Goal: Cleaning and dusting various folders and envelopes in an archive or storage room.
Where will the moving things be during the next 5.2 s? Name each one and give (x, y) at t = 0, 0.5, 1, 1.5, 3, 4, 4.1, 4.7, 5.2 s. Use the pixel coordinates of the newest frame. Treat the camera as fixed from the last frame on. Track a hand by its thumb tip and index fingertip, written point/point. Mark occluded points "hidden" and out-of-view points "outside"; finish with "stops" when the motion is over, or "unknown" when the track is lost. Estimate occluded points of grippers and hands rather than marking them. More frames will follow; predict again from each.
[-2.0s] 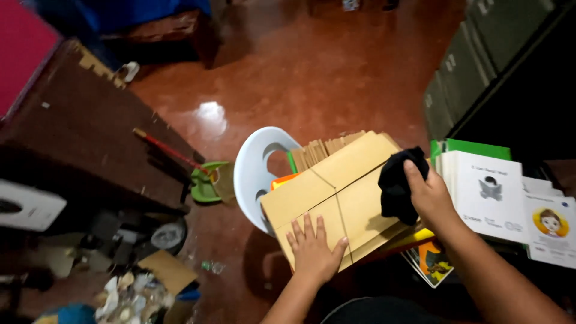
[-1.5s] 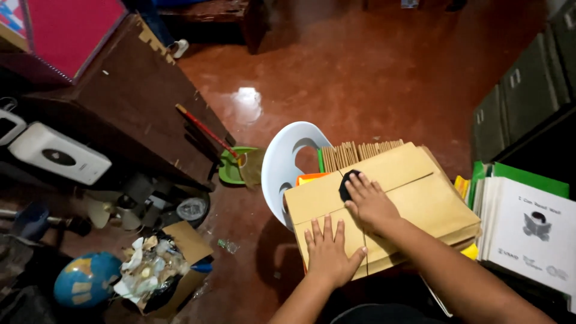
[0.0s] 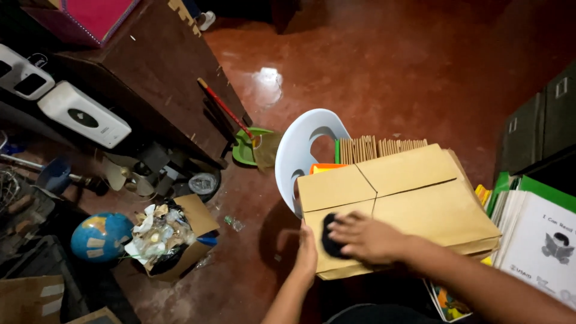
black cleaning cloth: (334, 236) (379, 239) (407, 242) (389, 191) (400, 176) (425, 171) (414, 185) (454, 213) (450, 211)
left hand: (304, 228)/(305, 220) (316, 232)/(297, 219) (326, 230)/(300, 209) (354, 225)/(342, 203) (349, 221)/(341, 202) (312, 218)/(299, 207) (312, 216)/(300, 205) (313, 190)/(309, 189) (314, 180)/(306, 178)
right hand: (348, 253)/(333, 235) (388, 248)/(379, 237) (421, 227)/(409, 234) (384, 205)/(383, 185) (391, 185)/(393, 172) (410, 179)/(424, 164) (399, 200)/(407, 188) (458, 207)/(458, 205) (453, 211)/(456, 210)

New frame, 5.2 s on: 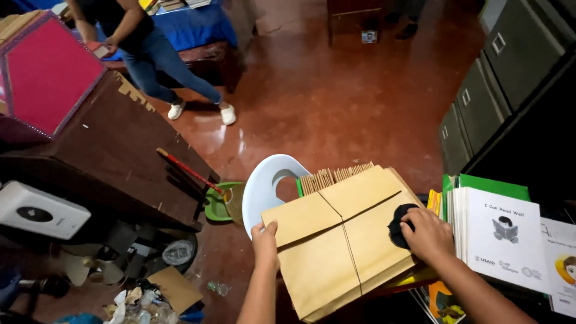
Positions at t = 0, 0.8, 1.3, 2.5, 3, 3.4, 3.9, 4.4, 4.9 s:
black cleaning cloth: (402, 225) (462, 191) (427, 156) (410, 164) (476, 221) (396, 205) (381, 204) (327, 199) (389, 193)
string-tied bundle of manila envelopes: (346, 238) (367, 200) (346, 215) (340, 221) (351, 229) (346, 236) stops
left hand: (273, 223)/(266, 222) (288, 228)/(282, 205) (293, 248)/(291, 222) (279, 254)/(285, 230) (305, 274)/(312, 264) (295, 304)/(318, 289) (322, 274)/(306, 252) stops
right hand: (404, 225)/(407, 222) (479, 191)/(479, 173) (446, 169)/(436, 137) (421, 184)/(406, 152) (488, 221)/(466, 210) (405, 210)/(392, 192) (368, 230)/(369, 204) (310, 214)/(311, 195) (371, 215)/(377, 197)

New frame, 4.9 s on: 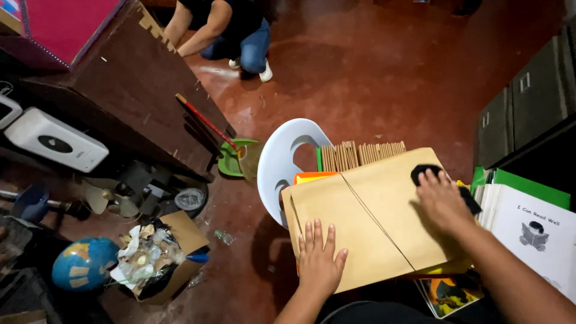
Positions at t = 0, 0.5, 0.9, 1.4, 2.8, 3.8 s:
black cleaning cloth: (434, 181) (385, 254) (341, 219) (322, 213) (406, 156) (421, 166)
left hand: (346, 250)/(331, 226) (342, 252)/(326, 224) (334, 252)/(314, 222) (314, 241)/(298, 221) (348, 269)/(333, 232) (347, 266)/(333, 231)
right hand: (409, 201)/(418, 183) (396, 271)/(379, 265) (342, 245)/(330, 231) (313, 242)/(305, 219) (422, 172)/(406, 159) (415, 182)/(425, 167)

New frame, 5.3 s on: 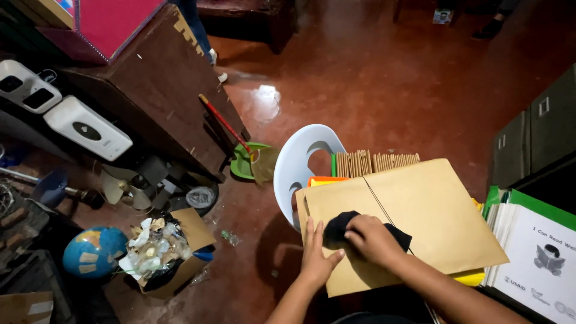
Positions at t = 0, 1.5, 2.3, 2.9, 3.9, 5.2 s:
black cleaning cloth: (351, 229) (341, 205) (340, 189) (403, 238) (382, 199) (388, 223)
string-tied bundle of manila envelopes: (400, 225) (400, 225) (400, 225) (401, 220) (400, 213) (400, 213)
left hand: (340, 253)/(319, 223) (331, 252)/(322, 226) (332, 252)/(321, 224) (326, 234)/(320, 212) (340, 237)/(323, 217) (342, 233)/(318, 213)
right hand: (349, 235)/(350, 232) (349, 223)/(337, 205) (343, 209)/(338, 195) (414, 247)/(402, 229) (364, 214)/(372, 196) (385, 244)/(382, 226)

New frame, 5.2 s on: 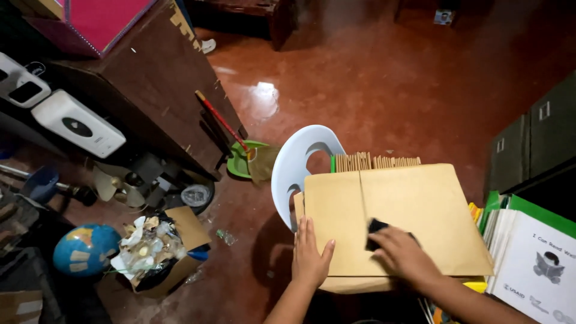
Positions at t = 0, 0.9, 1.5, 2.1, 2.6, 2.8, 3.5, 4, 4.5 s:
black cleaning cloth: (379, 233) (336, 194) (347, 196) (425, 203) (418, 181) (388, 186) (432, 191) (400, 231) (351, 219)
left hand: (331, 242)/(307, 219) (320, 239)/(305, 222) stops
right hand: (374, 254)/(372, 235) (319, 234)/(318, 210) (349, 210)/(343, 215) (394, 203)/(397, 201) (420, 170)/(424, 160) (386, 169)/(381, 172) (434, 186)/(450, 172) (408, 237)/(401, 222) (349, 248)/(353, 244)

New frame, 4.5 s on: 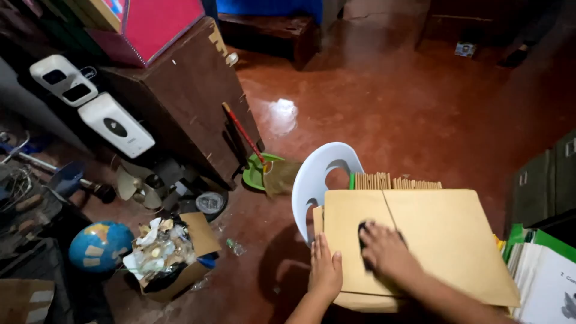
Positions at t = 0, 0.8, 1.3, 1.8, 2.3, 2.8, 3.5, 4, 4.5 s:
black cleaning cloth: (370, 238) (388, 197) (374, 237) (421, 242) (434, 228) (383, 184) (431, 217) (457, 262) (500, 274)
left hand: (336, 253)/(320, 235) (330, 255)/(318, 237) (327, 254)/(317, 236) (326, 251)/(314, 233) (327, 252)/(316, 237) (327, 251)/(318, 236) (327, 251)/(315, 235) (340, 253)/(319, 237) (338, 258)/(325, 245)
right hand: (366, 267)/(370, 263) (375, 217)/(381, 195) (366, 268)/(367, 238) (436, 259)/(424, 243) (426, 240)/(430, 220) (374, 200)/(376, 185) (427, 223)/(429, 206) (444, 273)/(449, 251) (495, 272)/(508, 260)

